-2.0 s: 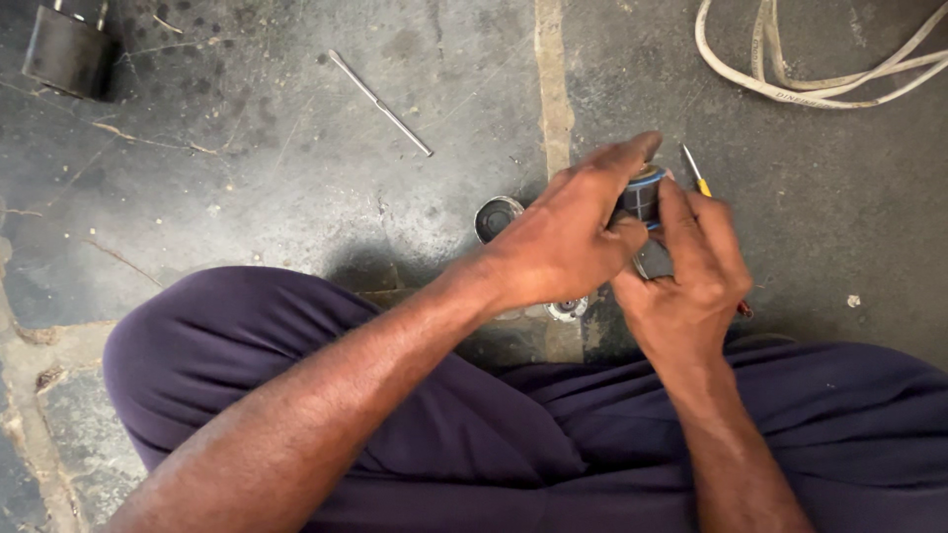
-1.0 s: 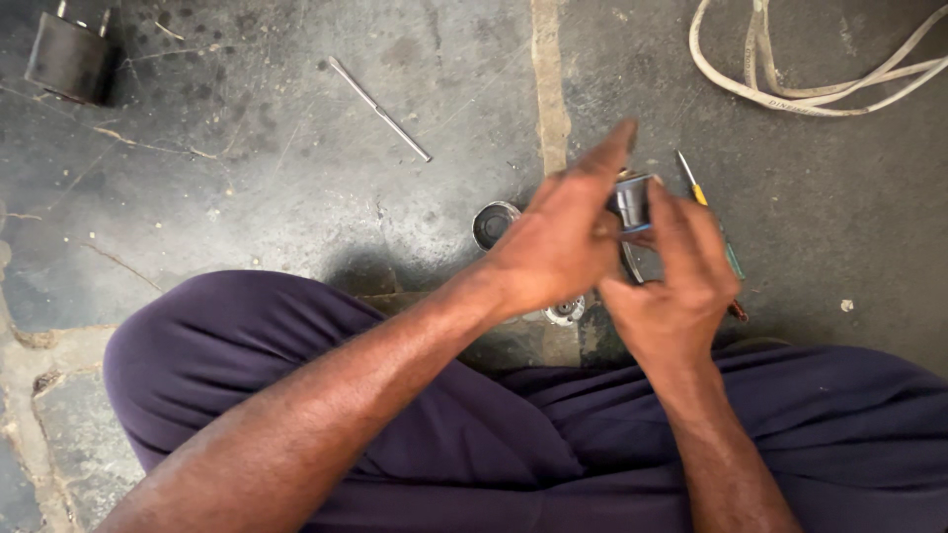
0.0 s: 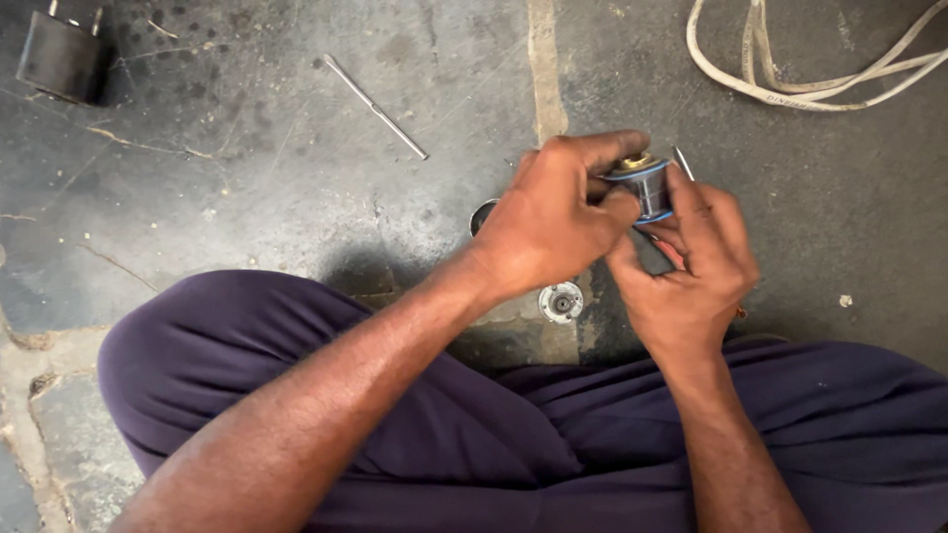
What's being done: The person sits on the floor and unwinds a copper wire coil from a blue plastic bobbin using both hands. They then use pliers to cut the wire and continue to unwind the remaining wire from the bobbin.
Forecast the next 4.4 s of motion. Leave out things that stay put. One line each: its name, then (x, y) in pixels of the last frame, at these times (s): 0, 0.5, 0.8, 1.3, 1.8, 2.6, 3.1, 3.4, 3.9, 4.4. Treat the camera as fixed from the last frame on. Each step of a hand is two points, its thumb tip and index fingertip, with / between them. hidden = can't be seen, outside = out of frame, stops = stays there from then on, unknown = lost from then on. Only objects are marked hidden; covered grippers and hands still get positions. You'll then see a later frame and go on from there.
blue plastic bobbin with copper wire: (640, 191) (655, 188) (651, 190) (640, 197) (649, 187) (649, 185) (645, 185) (642, 187) (637, 190) (669, 188)
dark grey wrapping strip: (643, 194) (657, 191) (654, 195) (640, 203) (655, 192) (652, 191) (648, 189) (644, 190) (638, 193) (666, 191)
left hand: (617, 194)/(636, 138) (619, 177)/(614, 105) (631, 189)/(626, 116) (595, 182)/(623, 115) (640, 190)/(637, 143) (628, 192)/(614, 101) (626, 201)/(626, 142) (618, 199)/(621, 141) (615, 200)/(614, 142) (591, 175)/(616, 134)
right hand: (616, 229)/(666, 168) (622, 222)/(673, 167) (618, 226)/(669, 164) (616, 226)/(668, 171) (624, 222)/(670, 166) (623, 214)/(667, 164) (627, 218)/(668, 165) (627, 220)/(667, 164) (617, 220)/(663, 165) (653, 214)/(681, 173)

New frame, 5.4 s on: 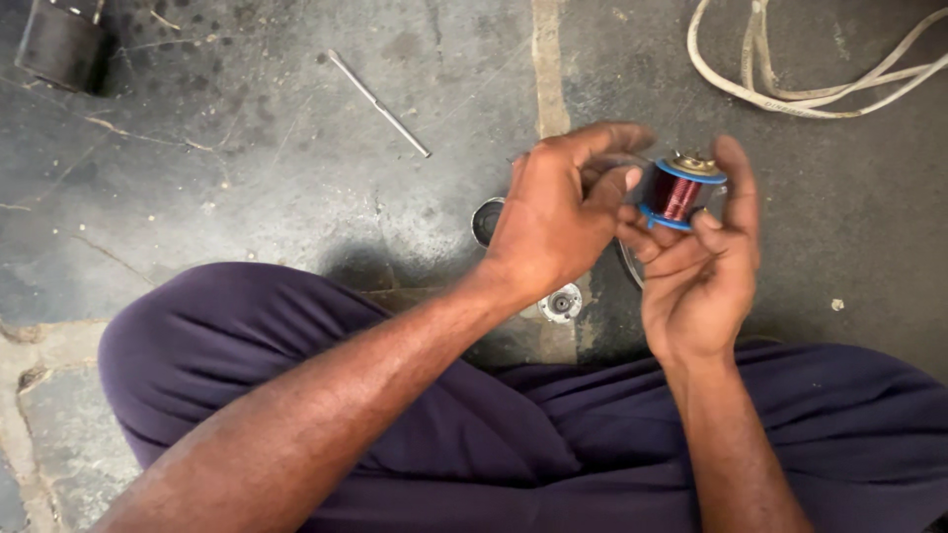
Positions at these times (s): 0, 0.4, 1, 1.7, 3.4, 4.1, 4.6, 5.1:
blue plastic bobbin with copper wire: (680, 192) (668, 217) (668, 236) (657, 237) (731, 196) (716, 177) (697, 186) (690, 182)
dark grey wrapping strip: (634, 166) (636, 186) (621, 177) (585, 140) (498, 16) (579, 61) (656, 103) (656, 103)
left hand: (627, 173)/(642, 134) (644, 185)/(652, 134) (619, 125)/(611, 73) (547, 61)/outside outside (610, 147)/(558, 10) (673, 204)/(682, 133) (681, 187)/(681, 143)
right hand: (710, 220)/(718, 147) (687, 227)/(677, 175) (711, 229)/(674, 206) (703, 233)/(669, 194) (747, 230)/(729, 190) (785, 186)/(707, 172) (764, 194)/(666, 177) (756, 201)/(661, 203)

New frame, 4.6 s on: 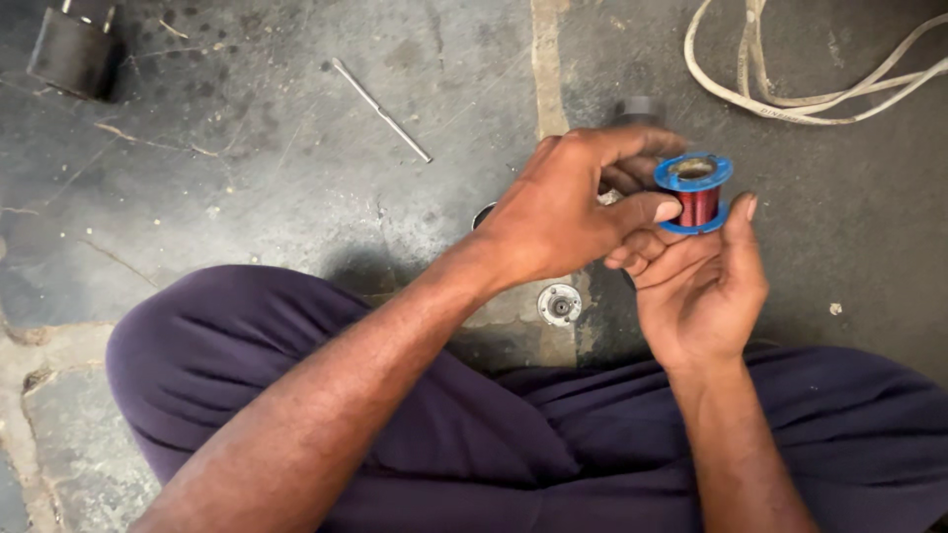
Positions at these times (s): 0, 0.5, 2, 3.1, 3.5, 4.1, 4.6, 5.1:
blue plastic bobbin with copper wire: (693, 192) (686, 189) (662, 183) (658, 165) (655, 192) (643, 209) (621, 208) (619, 219)
left hand: (669, 210)/(678, 140) (677, 193)/(677, 150) (631, 198)/(689, 153) (653, 157)/(678, 132) (662, 163)/(662, 178) (642, 161)/(644, 224) (628, 141)/(613, 225) (620, 152)/(598, 234)
right hand: (760, 200)/(662, 183) (751, 206)/(658, 209) (679, 200)/(676, 180) (675, 203)/(701, 184) (695, 207)/(694, 209) (694, 216)/(696, 203) (655, 224)/(675, 201) (647, 226)/(672, 222)

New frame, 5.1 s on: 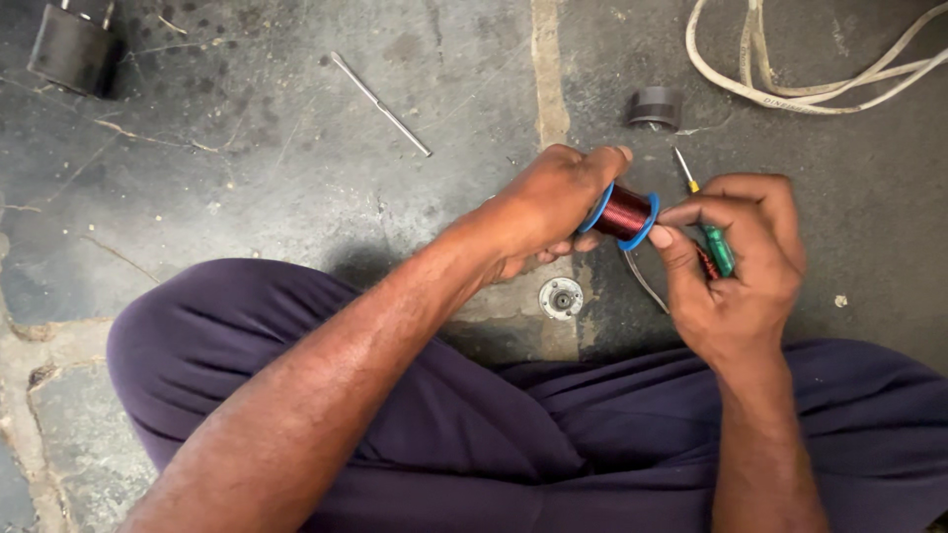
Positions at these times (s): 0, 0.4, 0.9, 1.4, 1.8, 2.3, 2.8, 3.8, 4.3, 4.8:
blue plastic bobbin with copper wire: (622, 215) (619, 137) (607, 142) (584, 104) (513, 37) (541, 57) (557, 62) (541, 61) (578, 95) (577, 86)
pliers with one red handle: (637, 262) (637, 262) (620, 218) (707, 162) (649, 170) (645, 160) (646, 157) (636, 183) (668, 157) (676, 158)
left hand: (623, 148)/(601, 230) (604, 72)/(612, 148) (624, 89)/(630, 113) (605, 65)/(599, 82) (547, 37)/(538, 9) (560, 69)/(575, 19) (571, 92)/(597, 26) (555, 50)/(557, 29) (584, 47)/(576, 75) (573, 38)/(571, 72)
right hand: (650, 222)/(675, 217) (629, 262)/(672, 199) (628, 264)/(650, 223) (660, 214)/(682, 160) (666, 238)/(682, 198) (675, 216)/(677, 190) (676, 221)/(681, 188) (628, 225)/(653, 219) (635, 213)/(632, 207) (633, 215)/(620, 216)

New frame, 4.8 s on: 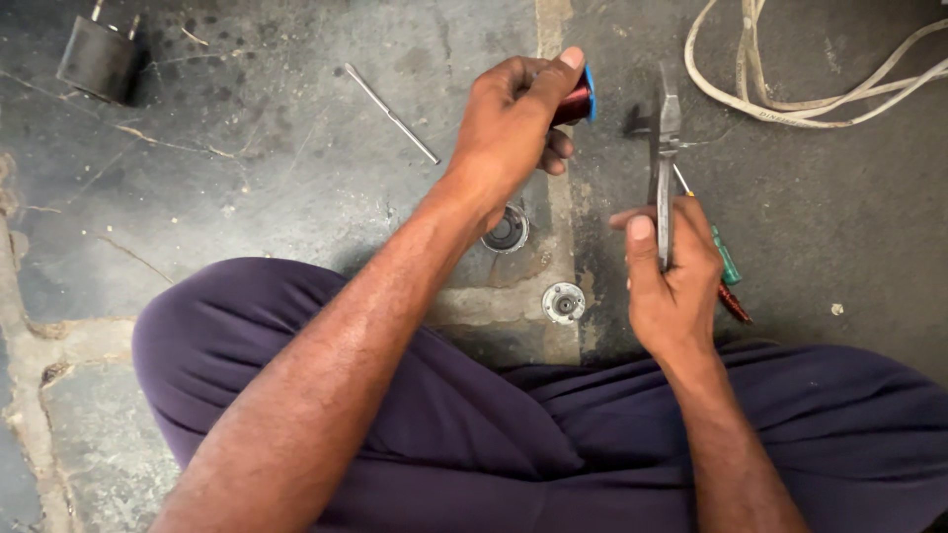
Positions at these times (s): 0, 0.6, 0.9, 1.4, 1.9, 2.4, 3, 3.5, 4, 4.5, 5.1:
blue plastic bobbin with copper wire: (575, 99) (568, 104) (578, 103) (565, 126) (603, 147) (626, 165) (638, 187) (638, 198) (617, 219) (622, 200) (659, 205)
pliers with one red handle: (665, 163) (624, 176) (627, 172) (619, 183) (610, 214) (620, 250) stops
left hand: (570, 55)/(569, 87) (560, 63)/(572, 82) (568, 76)/(572, 97) (557, 77)/(565, 103) (589, 104)/(591, 110) (620, 163)/(630, 147) (641, 231)/(652, 154) (650, 243)/(654, 181) (614, 269)/(627, 178) (547, 213)/(546, 184) (650, 272)/(702, 156)
right hand: (628, 220)/(617, 221) (602, 232)/(596, 232) (606, 230)/(606, 230) (610, 235)/(618, 227) (610, 245)/(637, 231) (624, 221)/(645, 179) (657, 216)/(674, 205) (666, 224)/(679, 209) (671, 226)/(692, 212) (869, 246)/(886, 234) (819, 258)/(844, 254)

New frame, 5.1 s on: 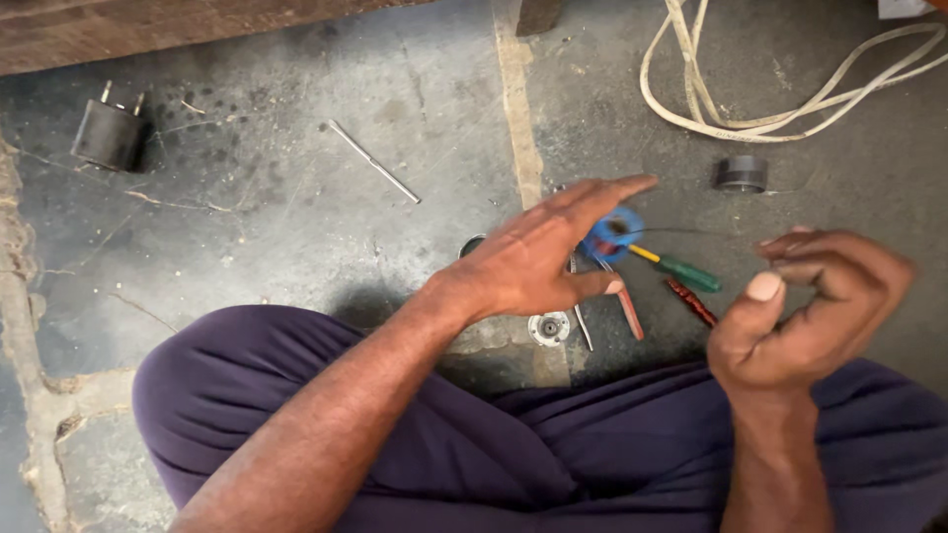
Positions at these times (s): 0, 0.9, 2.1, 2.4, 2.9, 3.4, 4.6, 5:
blue plastic bobbin with copper wire: (612, 234) (559, 273) stops
left hand: (618, 294)/(652, 185) (616, 244)/(625, 232) (617, 219)/(621, 203) (621, 238)/(635, 189) (613, 254)/(606, 210) (608, 241)/(605, 221) (602, 251)/(607, 241) (602, 197)/(609, 192)
right hand: (760, 273)/(786, 268) (671, 226)/(673, 206) (595, 250)/(601, 218) (631, 238)/(632, 219) (632, 238)/(638, 228) (634, 237)/(636, 227) (631, 238)/(636, 227) (564, 273)/(598, 208)

